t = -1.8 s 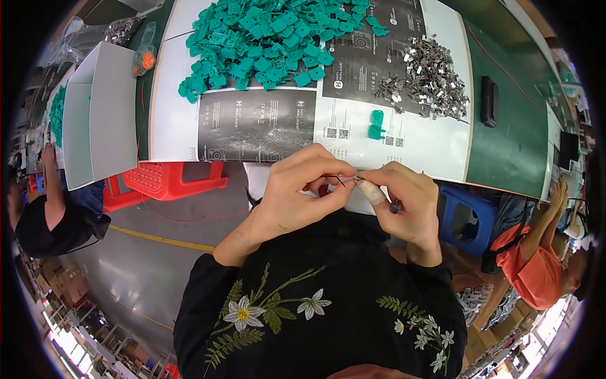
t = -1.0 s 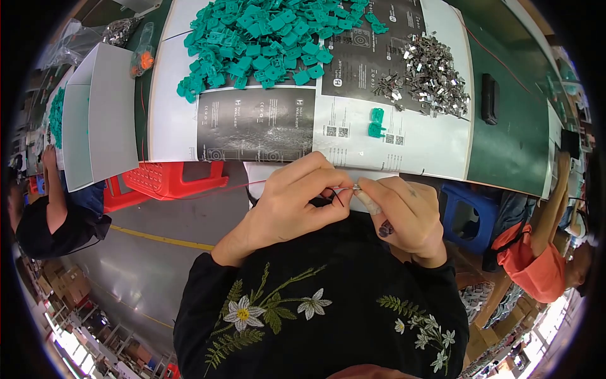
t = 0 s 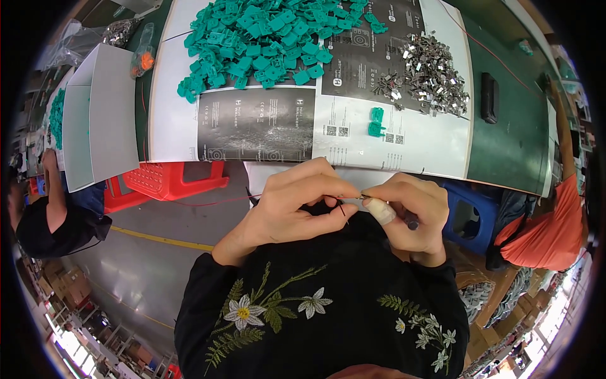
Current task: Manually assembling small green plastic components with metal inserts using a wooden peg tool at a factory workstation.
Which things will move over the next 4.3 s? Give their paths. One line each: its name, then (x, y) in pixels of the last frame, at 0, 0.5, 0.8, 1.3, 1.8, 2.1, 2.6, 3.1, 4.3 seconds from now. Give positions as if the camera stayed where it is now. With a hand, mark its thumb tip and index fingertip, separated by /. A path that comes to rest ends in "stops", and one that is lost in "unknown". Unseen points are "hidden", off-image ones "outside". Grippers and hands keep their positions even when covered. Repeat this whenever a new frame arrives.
small peg tool with metal tip: (411, 221) (414, 210) (408, 208) (414, 184) (399, 155) (397, 152) (394, 157) (395, 151) (365, 180)
small metal insert: (362, 196) (365, 193) (363, 187) (382, 160) (379, 137) (379, 136) (380, 135) (380, 132) hidden
red and black wire: (218, 202) (220, 193) (224, 187) (228, 188) (171, 229) (165, 227) (165, 225) (165, 232) (164, 226)
left hand: (348, 205)/(352, 196) (347, 196)/(353, 191) (349, 191)/(355, 183) (373, 170)/(375, 162) (371, 139)/(373, 129) (372, 138)/(375, 128) (373, 136)/(375, 128) (373, 138)/(375, 130) (371, 151)/(372, 144)
right hand: (371, 204)/(370, 194) (371, 200)/(374, 195) (371, 196)/(372, 191) (388, 167)/(389, 159) (396, 149)/(387, 135) (398, 150)/(387, 134) (398, 150)/(387, 134) (397, 152)/(386, 135) (338, 200)/(361, 209)

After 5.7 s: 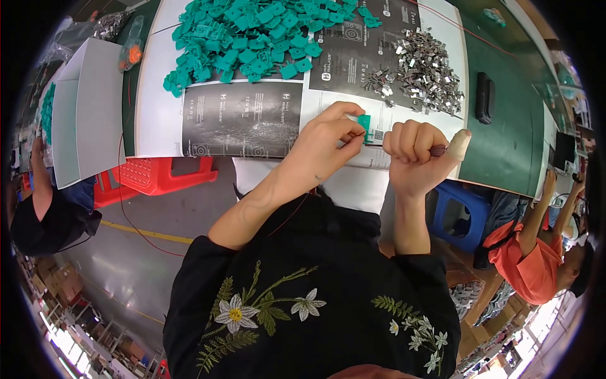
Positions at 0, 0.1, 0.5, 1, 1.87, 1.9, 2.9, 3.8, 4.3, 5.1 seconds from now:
green plastic housing: (365, 127) (365, 125) (365, 125) (366, 127) (368, 127) (369, 126) (368, 128) (368, 127) (362, 127) (345, 116)
small peg tool with metal tip: (417, 147) (416, 146) (402, 138) (395, 125) (404, 155) (404, 153) (400, 173) (415, 154) (442, 147) (402, 143)
red and black wire: (151, 244) (151, 240) (151, 236) (152, 241) (148, 240) (149, 241) (150, 226) (147, 239) (142, 240) (147, 244)
left hand: (361, 142)/(362, 133) (361, 142)/(362, 133) (359, 143)/(356, 140) (360, 142)/(362, 134) (359, 145)/(361, 138) (359, 145)/(361, 138) (357, 146)/(361, 140) (355, 144)/(361, 138) (355, 148)/(358, 140) (347, 136)/(347, 127)
right hand: (473, 135)/(426, 160) (472, 129)/(425, 156) (456, 108)/(413, 143) (436, 87)/(406, 131) (468, 164)/(430, 172) (468, 165)/(431, 172) (463, 206)/(415, 193) (478, 140)/(435, 169) (451, 116)/(438, 140) (382, 128)/(375, 118)

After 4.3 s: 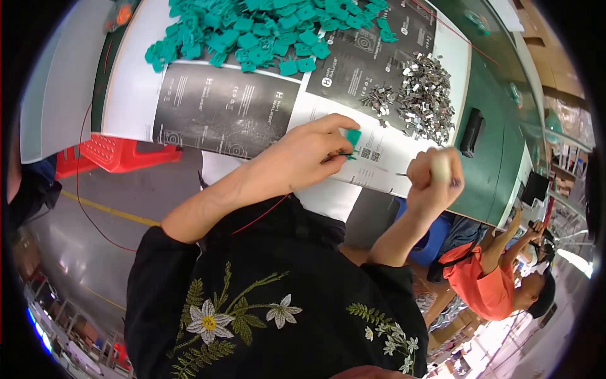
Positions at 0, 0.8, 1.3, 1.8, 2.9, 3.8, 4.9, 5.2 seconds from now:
green plastic housing: (352, 140) (338, 126) (340, 124) (340, 125) (340, 127) (337, 128) (336, 131) (337, 135)
small peg tool with metal tip: (428, 178) (389, 166) (380, 169) (371, 169) (373, 170) (354, 175) (363, 171) (355, 174)
left hand: (340, 160)/(345, 152) (335, 148)/(338, 138) (337, 144)/(340, 135) (336, 145)/(341, 136) (338, 147)/(343, 137) (334, 148)/(336, 140) (331, 152)/(338, 144) (330, 153)/(336, 147)
right hand: (445, 151)/(426, 170) (373, 146)/(367, 134) (356, 146)/(361, 135) (353, 146)/(359, 136) (354, 154)/(355, 141) (353, 160)/(354, 145) (355, 161)/(353, 146) (360, 165)/(351, 150)

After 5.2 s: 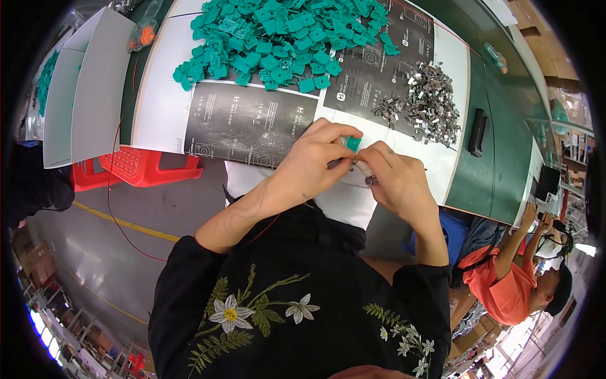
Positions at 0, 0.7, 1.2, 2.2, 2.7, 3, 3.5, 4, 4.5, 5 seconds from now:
green plastic housing: (352, 145) (350, 146) (350, 145) (350, 149) (349, 156) stops
small peg tool with metal tip: (371, 180) (368, 176) (368, 176) (367, 176) (397, 190) (364, 193) (344, 194) (397, 180) (387, 169) (398, 167)
red and black wire: (133, 245) (133, 242) (133, 236) (135, 229) (134, 229) (132, 223) (123, 214) (122, 223) (123, 214) (125, 227)
left hand: (347, 162)/(352, 157) (348, 157)/(351, 148) (346, 153)/(350, 145) (350, 166)/(352, 151) (347, 176)/(352, 159) (343, 177)/(350, 162) (326, 181)/(346, 160) (326, 180)/(345, 161) (328, 180)/(342, 161) (337, 176)/(345, 162)
right hand: (375, 172)/(366, 158) (371, 170)/(361, 152) (371, 171)/(362, 154) (371, 173)/(367, 160) (381, 187)/(397, 187) (332, 223)/(364, 229) (319, 210)/(340, 220) (459, 186)/(405, 198) (443, 161)/(391, 183) (449, 143)/(406, 167)

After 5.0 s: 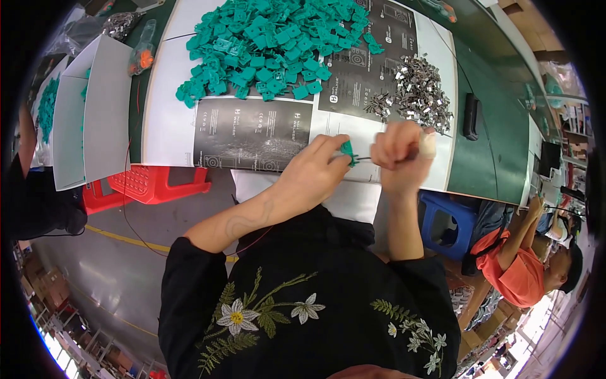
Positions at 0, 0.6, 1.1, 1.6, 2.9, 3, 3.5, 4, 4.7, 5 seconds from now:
green plastic housing: (347, 153) (347, 157) (354, 157) (357, 170) (432, 152) (472, 142) (479, 77) (473, 15) stops
small peg tool with metal tip: (392, 156) (375, 176) (383, 182) (388, 186) (442, 167) (466, 158) (529, 115) (440, 41) (562, 130) (546, 232)
clear and orange device: (143, 52) (143, 52) (143, 52) (143, 52) (143, 52) (146, 39) outside stops
red and black wire: (142, 239) (157, 242) (185, 250) (193, 243) (181, 273) (310, 244) hidden hidden hidden hidden
clear and orange device: hidden hidden hidden hidden outside outside outside outside (158, 30) (143, 42)
red and black wire: hidden hidden hidden hidden hidden hidden hidden hidden (388, 4) (358, 130)
left hand: (338, 173)/(344, 159) (338, 174)/(344, 162) (339, 169)/(338, 161) (339, 180)/(341, 176) (164, 47)/(144, 39) (163, 50)/(139, 44) outside outside (154, 35)/(163, 18) (199, 69)/(263, 45)
right hand: (437, 128)/(400, 155) (353, 162)/(349, 161) (355, 161)/(348, 152) (367, 166)/(355, 169) (435, 148)/(429, 147) (481, 140)/(471, 142) (539, 109)/(534, 107) outside/(409, 15) unknown

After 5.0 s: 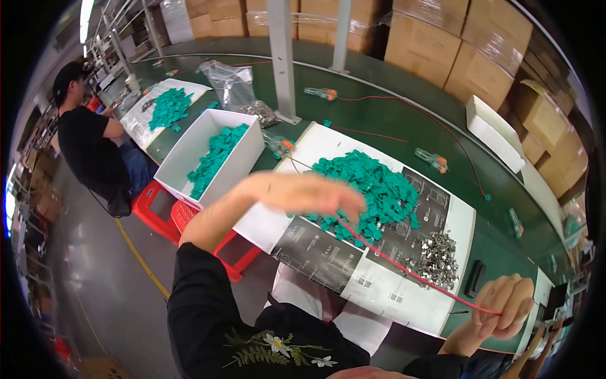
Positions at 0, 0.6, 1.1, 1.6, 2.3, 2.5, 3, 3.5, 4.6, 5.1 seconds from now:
small peg tool with metal tip: (483, 311) (409, 307) (350, 305) (387, 302) (369, 286) (371, 268) (368, 267) (365, 266) hidden (256, 169)
red and black wire: (388, 260) (277, 273) (246, 245) (256, 274) (253, 273) (249, 274) (244, 274) (241, 246) (226, 262) hidden
green plastic housing: hidden hidden hidden hidden hidden hidden (365, 257) hidden (364, 270) (364, 270)
white box of green parts: (210, 157) (210, 157) (210, 157) (210, 157) (210, 157) (210, 157) (210, 157) (210, 157) (198, 168) (211, 221)
left hand: (339, 210)/(361, 210) (283, 297)/(298, 282) (360, 281)/(365, 276) (352, 296)/(355, 291) (343, 287)/(346, 282) (335, 283)/(337, 278) (335, 293)/(337, 286) (337, 295)/(339, 290) (313, 308)/(314, 302) (326, 317)/(327, 313)
right hand: (536, 301)/(507, 322) (413, 295)/(397, 291) (339, 292)/(325, 294) (365, 290)/(363, 282) (359, 276)/(356, 271) (359, 265)/(363, 254) (375, 271)/(375, 259) (364, 266)/(359, 248) (247, 166)/(247, 166) (250, 184)/(255, 182)

